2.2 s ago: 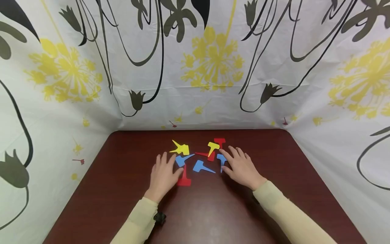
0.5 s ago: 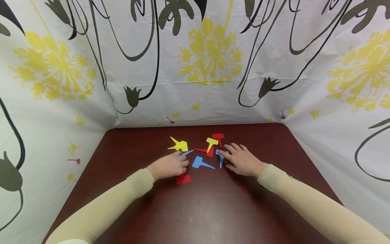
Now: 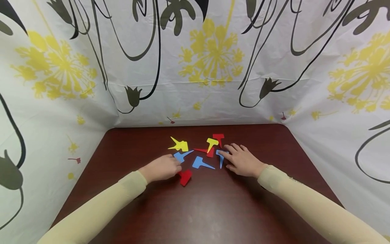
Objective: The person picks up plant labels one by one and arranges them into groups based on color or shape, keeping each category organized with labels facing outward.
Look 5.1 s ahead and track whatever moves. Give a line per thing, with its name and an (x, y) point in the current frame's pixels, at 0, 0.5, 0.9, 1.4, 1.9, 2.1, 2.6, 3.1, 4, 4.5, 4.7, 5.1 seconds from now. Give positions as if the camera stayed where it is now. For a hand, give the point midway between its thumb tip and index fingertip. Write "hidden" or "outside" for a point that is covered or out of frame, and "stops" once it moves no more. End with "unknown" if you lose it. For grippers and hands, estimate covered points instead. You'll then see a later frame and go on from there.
red T-shaped plant label: (185, 177) (179, 171) (169, 166) (158, 165) (145, 166) (144, 168) (142, 170) stops
red T-shaped plant label: (208, 152) (208, 152) (208, 152) (208, 152) (208, 152) (208, 152) (208, 152) (208, 152) (208, 152) (200, 148) (200, 148) (199, 152)
left hand: (180, 173) (173, 174) (163, 173) (154, 174) (142, 177) (141, 179) (141, 182) (141, 182) (143, 174) (143, 179) stops
right hand: (227, 160) (225, 160) (224, 159) (222, 158) (219, 158) (218, 158) (218, 158) (216, 156) (208, 149) (206, 151) (207, 152) (209, 154)

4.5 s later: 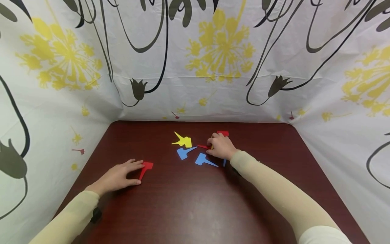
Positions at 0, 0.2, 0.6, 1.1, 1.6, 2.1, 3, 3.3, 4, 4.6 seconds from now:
red T-shaped plant label: (205, 147) (205, 147) (205, 151) (203, 152) (200, 161) (202, 163) (204, 162) (204, 162) (199, 162) (189, 166)
right hand: (210, 149) (211, 149) (213, 152) (211, 153) (205, 161) (203, 164) (214, 165) (214, 165) (208, 161) (197, 165)

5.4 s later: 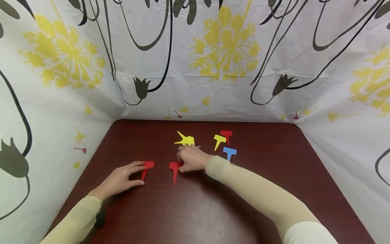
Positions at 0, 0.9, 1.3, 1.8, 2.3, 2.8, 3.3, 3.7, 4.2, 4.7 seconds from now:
red T-shaped plant label: (175, 168) (164, 167) (162, 167) (160, 167) (160, 168) (165, 167) stops
left hand: (148, 176) (148, 175) (148, 175) (149, 175) (149, 175) (154, 172) (165, 174) (167, 175) stops
right hand: (183, 167) (172, 166) (171, 165) (169, 166) (168, 165) (170, 160) (181, 154) (197, 146) (222, 142) (231, 143)

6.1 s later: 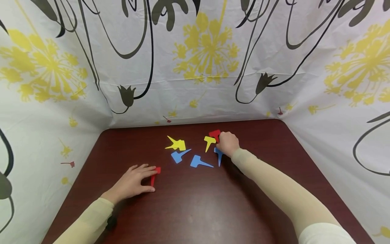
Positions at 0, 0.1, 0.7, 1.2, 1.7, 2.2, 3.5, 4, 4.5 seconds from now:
red T-shaped plant label: (215, 135) (215, 136) (213, 134) (200, 141) (190, 152) (181, 166) (177, 170) (173, 171) (168, 171)
right hand: (223, 145) (223, 145) (223, 145) (211, 152) (202, 162) (192, 178) (182, 166) (178, 168) (174, 169)

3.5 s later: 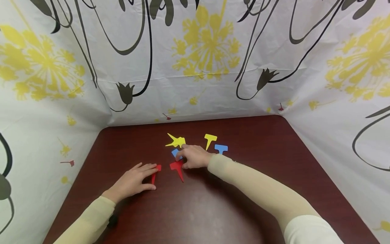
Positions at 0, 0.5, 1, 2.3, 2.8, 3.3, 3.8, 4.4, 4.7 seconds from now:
red T-shaped plant label: (178, 168) (174, 169) stops
blue T-shaped plant label: (176, 154) (176, 154) (176, 154) (176, 154) (179, 155) (180, 154) (183, 153) (187, 160) (186, 164)
left hand: (161, 178) (161, 179) (161, 179) (169, 175) (175, 176) stops
right hand: (182, 165) (179, 166) (175, 167) (188, 150) (188, 151) (190, 152) (194, 153) (196, 164) (195, 171)

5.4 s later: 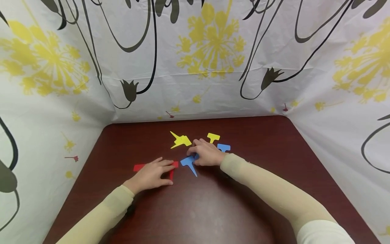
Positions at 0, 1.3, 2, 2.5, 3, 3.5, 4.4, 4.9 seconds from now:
right hand: (194, 160) (193, 163) (202, 151) (211, 159) (212, 162) (210, 166) (195, 164) (189, 171)

